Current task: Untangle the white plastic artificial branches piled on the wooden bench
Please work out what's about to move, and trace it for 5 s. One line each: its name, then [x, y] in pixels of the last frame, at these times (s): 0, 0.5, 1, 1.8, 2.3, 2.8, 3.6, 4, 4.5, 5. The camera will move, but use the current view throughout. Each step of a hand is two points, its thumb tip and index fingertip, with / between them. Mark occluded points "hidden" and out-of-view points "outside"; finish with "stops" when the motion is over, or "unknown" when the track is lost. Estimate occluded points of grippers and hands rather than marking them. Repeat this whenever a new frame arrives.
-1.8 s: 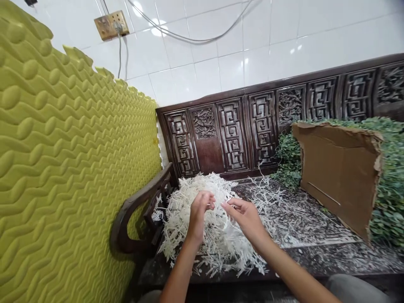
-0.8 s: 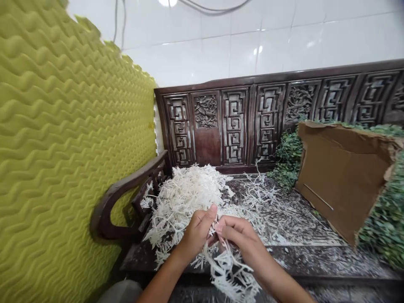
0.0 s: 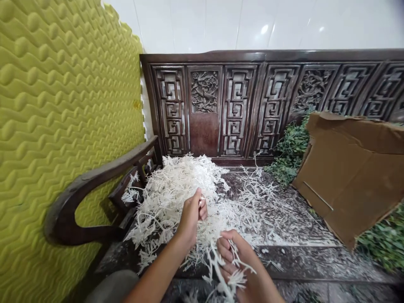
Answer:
white plastic branch: [226, 265] [225, 266] [231, 257] [227, 253] [233, 250] [230, 259] [233, 237] [226, 216] [230, 222] [233, 223]
left hand: [203, 189]/[203, 210] [210, 198]/[211, 194] [231, 214]/[233, 222] [227, 213]/[220, 232] [226, 207]/[224, 223] [208, 192]/[209, 208] [244, 246]/[234, 240] [222, 207]/[218, 208] [221, 206]/[220, 205] [225, 213]/[222, 210]
right hand: [220, 229]/[229, 250] [214, 230]/[223, 253] [225, 219]/[228, 243] [219, 223]/[218, 240] [223, 221]/[229, 239] [223, 225]/[229, 245] [242, 203]/[232, 194] [226, 210]/[227, 208] [232, 206]/[234, 211] [229, 210]/[235, 211]

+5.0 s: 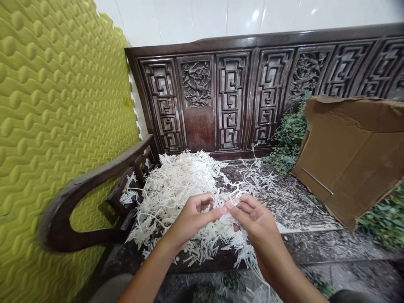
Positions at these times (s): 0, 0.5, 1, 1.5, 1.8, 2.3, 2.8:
white plastic branch: [234, 215] [231, 217] [233, 220] [229, 226] [227, 239] [225, 240] [227, 236]
left hand: [224, 206]/[222, 203] [219, 200]/[220, 206] [229, 213]/[219, 212] [222, 202]/[215, 222] [221, 202]/[222, 224] [217, 198]/[222, 219] [211, 194]/[216, 215]
right hand: [229, 202]/[235, 203] [223, 205]/[224, 210] [220, 209]/[231, 220] [220, 210]/[230, 227] [222, 212]/[222, 213] [225, 214]/[229, 227] [230, 208]/[233, 220]

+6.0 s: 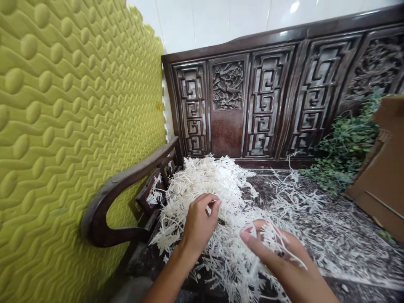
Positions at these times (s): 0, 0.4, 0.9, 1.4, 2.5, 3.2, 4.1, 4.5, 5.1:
white plastic branch: hidden [261, 252] outside [314, 287] [288, 257] [263, 268] [284, 275] [284, 276] [285, 280]
left hand: [220, 201]/[222, 204] [227, 213]/[230, 215] [233, 247]/[244, 246] [221, 248]/[231, 253] [223, 246]/[225, 254] [220, 246]/[228, 247] [231, 242]/[235, 245] [228, 241]/[234, 245] [226, 241]/[232, 245]

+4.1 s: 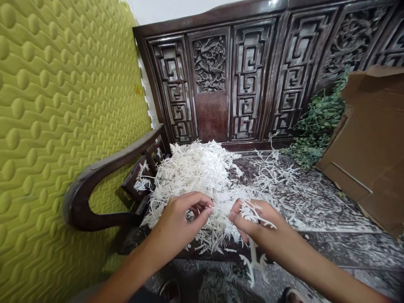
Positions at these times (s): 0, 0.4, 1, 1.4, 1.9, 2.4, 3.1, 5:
left hand: [210, 210]/[214, 212] [208, 210]/[213, 212] [206, 210]/[211, 213] [206, 202]/[205, 208] [213, 204]/[209, 209] [209, 199]/[206, 209] [218, 206]/[214, 220] [214, 208]/[209, 214]
right hand: [231, 213]/[235, 223] [233, 220]/[237, 227] [231, 220]/[236, 229] [231, 220]/[234, 229] [229, 222]/[235, 229] [233, 214]/[238, 222] [228, 222]/[231, 227] [229, 212]/[242, 242]

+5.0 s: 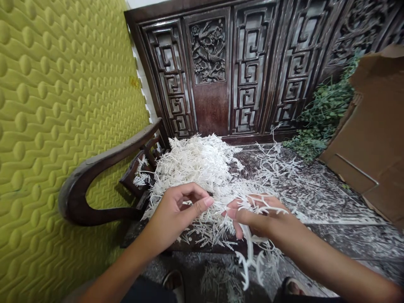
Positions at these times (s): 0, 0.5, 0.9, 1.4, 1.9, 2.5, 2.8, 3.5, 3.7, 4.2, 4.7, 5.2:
white plastic branch: [250, 224] [253, 219] [253, 219] [253, 219] [249, 224] [243, 225] [246, 232] [256, 258] [251, 245] [242, 224] [239, 214] [231, 222]
left hand: [213, 202]/[209, 207] [212, 198]/[204, 205] [211, 199]/[204, 205] [213, 200]/[207, 206] [213, 201]/[209, 208] [223, 212]/[223, 223] [203, 195]/[202, 200] [217, 252]/[202, 285] [226, 224]/[221, 242] [239, 226]/[237, 232] [224, 211]/[217, 194] [224, 207]/[218, 220]
right hand: [230, 206]/[243, 236] [232, 200]/[247, 227] unknown

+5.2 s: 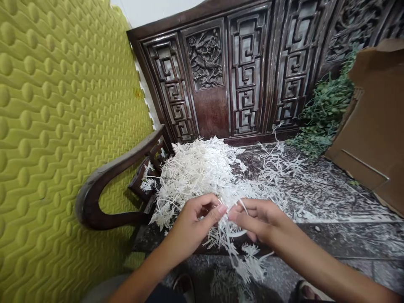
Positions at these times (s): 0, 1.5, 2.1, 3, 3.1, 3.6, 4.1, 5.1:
white plastic branch: [234, 222] [252, 199] [234, 178] [247, 218] [244, 226] [239, 250] [259, 266] outside
left hand: [227, 208]/[221, 221] [212, 193]/[213, 199] [212, 193]/[215, 198] [237, 207]/[237, 203] [240, 225]/[237, 221] [231, 234]/[226, 265] [237, 239]/[231, 221] [243, 240]/[237, 242]
right hand: [229, 216]/[234, 229] [242, 191]/[255, 210] [229, 167]/[241, 176] [250, 199]/[252, 209] [244, 210]/[247, 221] [233, 229]/[240, 246] unknown

